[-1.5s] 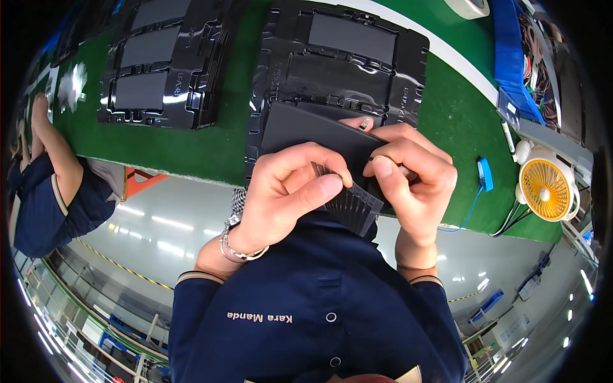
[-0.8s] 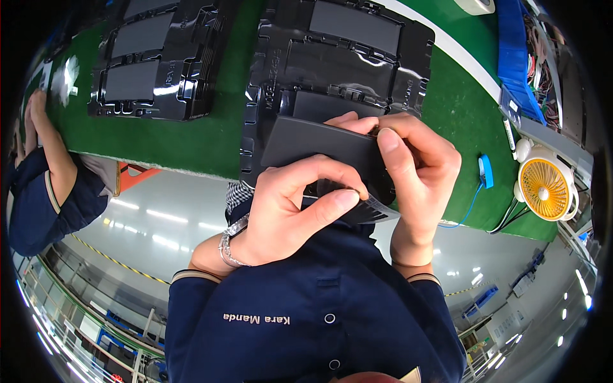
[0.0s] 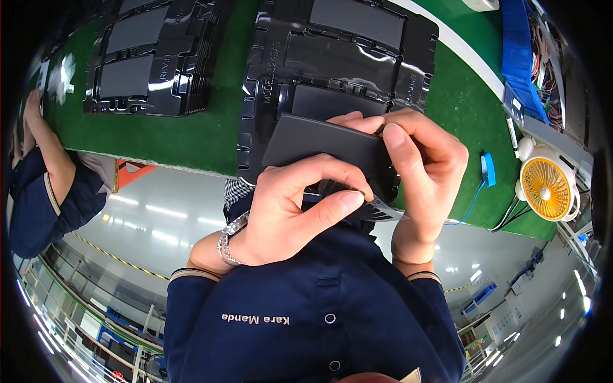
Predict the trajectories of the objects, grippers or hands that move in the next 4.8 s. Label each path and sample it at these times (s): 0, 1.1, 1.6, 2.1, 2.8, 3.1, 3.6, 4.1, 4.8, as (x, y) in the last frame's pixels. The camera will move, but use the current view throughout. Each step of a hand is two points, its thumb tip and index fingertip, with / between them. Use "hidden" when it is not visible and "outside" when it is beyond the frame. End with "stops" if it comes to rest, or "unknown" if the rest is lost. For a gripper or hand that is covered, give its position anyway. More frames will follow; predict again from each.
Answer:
clear sheet of black stickers: (367, 208) (298, 145) (330, 156) (331, 163) (346, 57) (361, 38) (380, 120) (375, 200) (382, 200)
dark rectangular display panel: (328, 151) (346, 61) (352, 62) stops
dark rectangular display panel: (356, 20) (356, 20) (356, 20) (356, 20) (356, 20) (365, 26) (348, 76) (333, 128) (331, 145)
left hand: (356, 201)/(360, 193) (288, 114)/(294, 102) (338, 136)/(337, 125) (348, 142)/(346, 132) (356, 35)/(354, 24) (362, 37)/(361, 25) (335, 108)/(341, 95) (357, 181)/(369, 174) (369, 194)/(375, 188)
right hand: (383, 129)/(379, 133) (387, 59)/(404, 58) (357, 139)/(365, 139) (357, 142)/(368, 145) (428, 112)/(430, 123) (438, 86)/(439, 95) (414, 120)/(421, 121) (405, 152)/(404, 151) (389, 133)/(381, 135)

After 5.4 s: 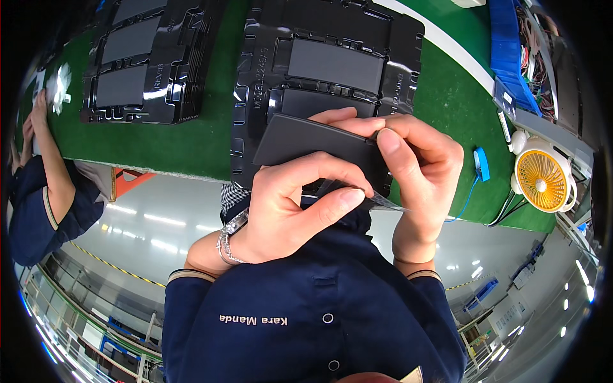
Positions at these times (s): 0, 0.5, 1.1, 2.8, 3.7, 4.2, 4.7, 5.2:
clear sheet of black stickers: (372, 199) (362, 193) (255, 169) (117, 94) (292, 195) (302, 201) (308, 178) (317, 186)
dark rectangular display panel: (336, 65) (336, 65) (336, 65) (147, 4) (134, 6) stops
dark rectangular display panel: (321, 151) (315, 141) (333, 23) outside outside hidden hidden hidden
black plastic tray: (329, 90) (329, 90) (329, 90) (154, 25) (135, 62) stops
left hand: (358, 196)/(363, 189) (349, 185)/(356, 176) (255, 122)/(253, 117) (101, 57)/(102, 51) (302, 169)/(308, 157) (314, 171)/(313, 162) (301, 165)/(300, 161) (303, 170)/(309, 163)
right hand: (374, 134)/(369, 137) (362, 141)/(377, 121) (370, 20)/(392, 15) (397, 50)/(398, 41) (321, 174)/(330, 173) (328, 166)/(343, 172) (376, 153)/(381, 161) (358, 169)/(363, 172)

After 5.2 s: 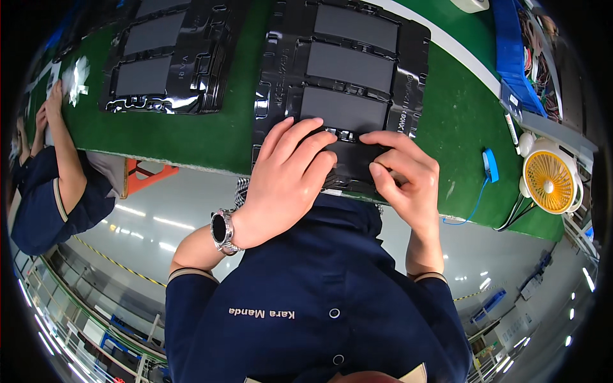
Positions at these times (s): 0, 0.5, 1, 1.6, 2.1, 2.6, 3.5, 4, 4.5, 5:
clear sheet of black stickers: (333, 182) (334, 203) (347, 208) (358, 206) (361, 202) (356, 197) (268, 162) (328, 179) (332, 180) (344, 142)
dark rectangular display panel: (343, 161) (338, 138) (308, 154) (311, 160) (313, 160) (311, 156) (338, 164) (343, 160) stops
left hand: (320, 167)/(327, 159) (324, 191)/(328, 184) (337, 187)/(347, 187) (343, 195)/(348, 190) (346, 195)/(349, 191) (339, 188)/(347, 183) (227, 152)/(238, 144) (325, 163)/(326, 156) (339, 171)/(341, 162) (329, 127)/(327, 123)
right hand: (373, 166)/(378, 169) (386, 159)/(388, 162) (382, 137)/(378, 140) (358, 139)/(354, 140) (358, 137)/(356, 140) (365, 135)/(376, 129) (370, 159)/(374, 152) (353, 174)/(362, 172) (349, 167)/(360, 168) (392, 149)/(398, 155)

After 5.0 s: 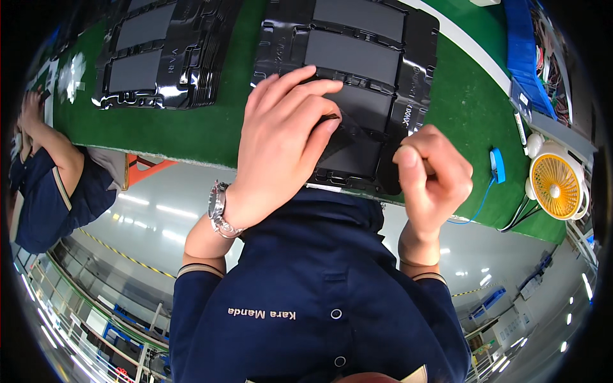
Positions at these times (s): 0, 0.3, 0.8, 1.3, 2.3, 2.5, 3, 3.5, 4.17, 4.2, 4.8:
clear sheet of black stickers: (345, 137) (351, 132) (360, 189) (369, 194) (377, 203) (377, 203) (365, 190) (320, 153) (326, 176) (325, 176) (342, 127)
dark rectangular display panel: (352, 105) (352, 110) (330, 123) (322, 147) (319, 156) (319, 156) (321, 145) (344, 102) (341, 92) stops
left hand: (328, 120)/(326, 116) (334, 117)/(334, 113) (334, 181)/(340, 173) (351, 187)/(359, 182) (348, 197)/(351, 192) (350, 197)/(352, 191) (344, 184)/(346, 177) (292, 138)/(300, 131) (332, 156)/(331, 146) (334, 156)/(331, 146) (333, 91)/(331, 87)
right hand: (395, 147)/(402, 153) (399, 122)/(403, 124) (382, 147)/(381, 147) (383, 134)/(374, 126) (373, 134)/(368, 134) (372, 133)/(367, 133) (361, 151)/(369, 132) (378, 106)/(391, 98) (348, 152)/(358, 155) (348, 153)/(358, 156) (383, 137)/(392, 145)

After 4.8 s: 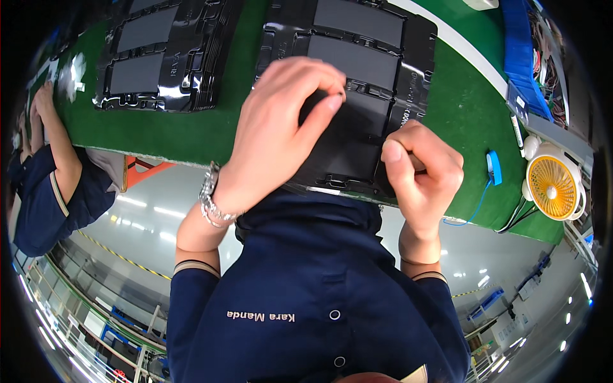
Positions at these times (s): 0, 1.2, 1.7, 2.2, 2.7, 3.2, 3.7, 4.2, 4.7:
clear sheet of black stickers: (340, 132) (366, 179) (366, 195) (371, 198) (372, 199) (364, 192) (292, 143) (323, 142) (325, 160)
dark rectangular display panel: (354, 60) (320, 112) (315, 137) (320, 146) (319, 147) (313, 141) (359, 64) stops
left hand: (332, 96)/(329, 92) (343, 167)/(349, 157) (344, 187)/(346, 178) (351, 191)/(354, 184) (349, 196)/(349, 189) (342, 182)/(340, 177) (259, 116)/(264, 107) (295, 118)/(301, 114) (328, 145)/(326, 137)
right hand: (381, 142)/(389, 150) (374, 132)/(374, 136) (378, 124)/(369, 123) (371, 128)/(365, 128) (373, 128)/(367, 129) (365, 119)/(382, 101) (397, 69)/(399, 60) (383, 117)/(386, 116) (348, 140)/(360, 142)

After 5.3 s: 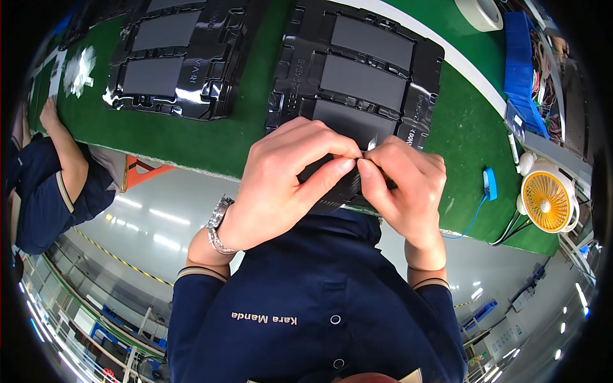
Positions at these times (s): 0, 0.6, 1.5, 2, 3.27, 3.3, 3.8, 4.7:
clear sheet of black stickers: (343, 180) (345, 99) (378, 80) (372, 184) (390, 218) (390, 218) (390, 219) (378, 213)
dark rectangular display panel: (373, 42) (373, 42) (382, 47) (371, 132) (338, 166) stops
left hand: (346, 162)/(345, 155) (358, 59)/(357, 56) (378, 67)/(376, 59) (343, 166)/(344, 157) (363, 209)/(366, 205) (363, 209)/(366, 205) (364, 208)/(365, 207) (359, 206)/(364, 201)
right hand: (358, 160)/(372, 164) (424, 150)/(427, 158) (450, 131)/(449, 137) (414, 166)/(417, 165) (391, 152)/(386, 156) (391, 152)/(386, 156) (391, 152)/(387, 156) (383, 147)/(397, 138)

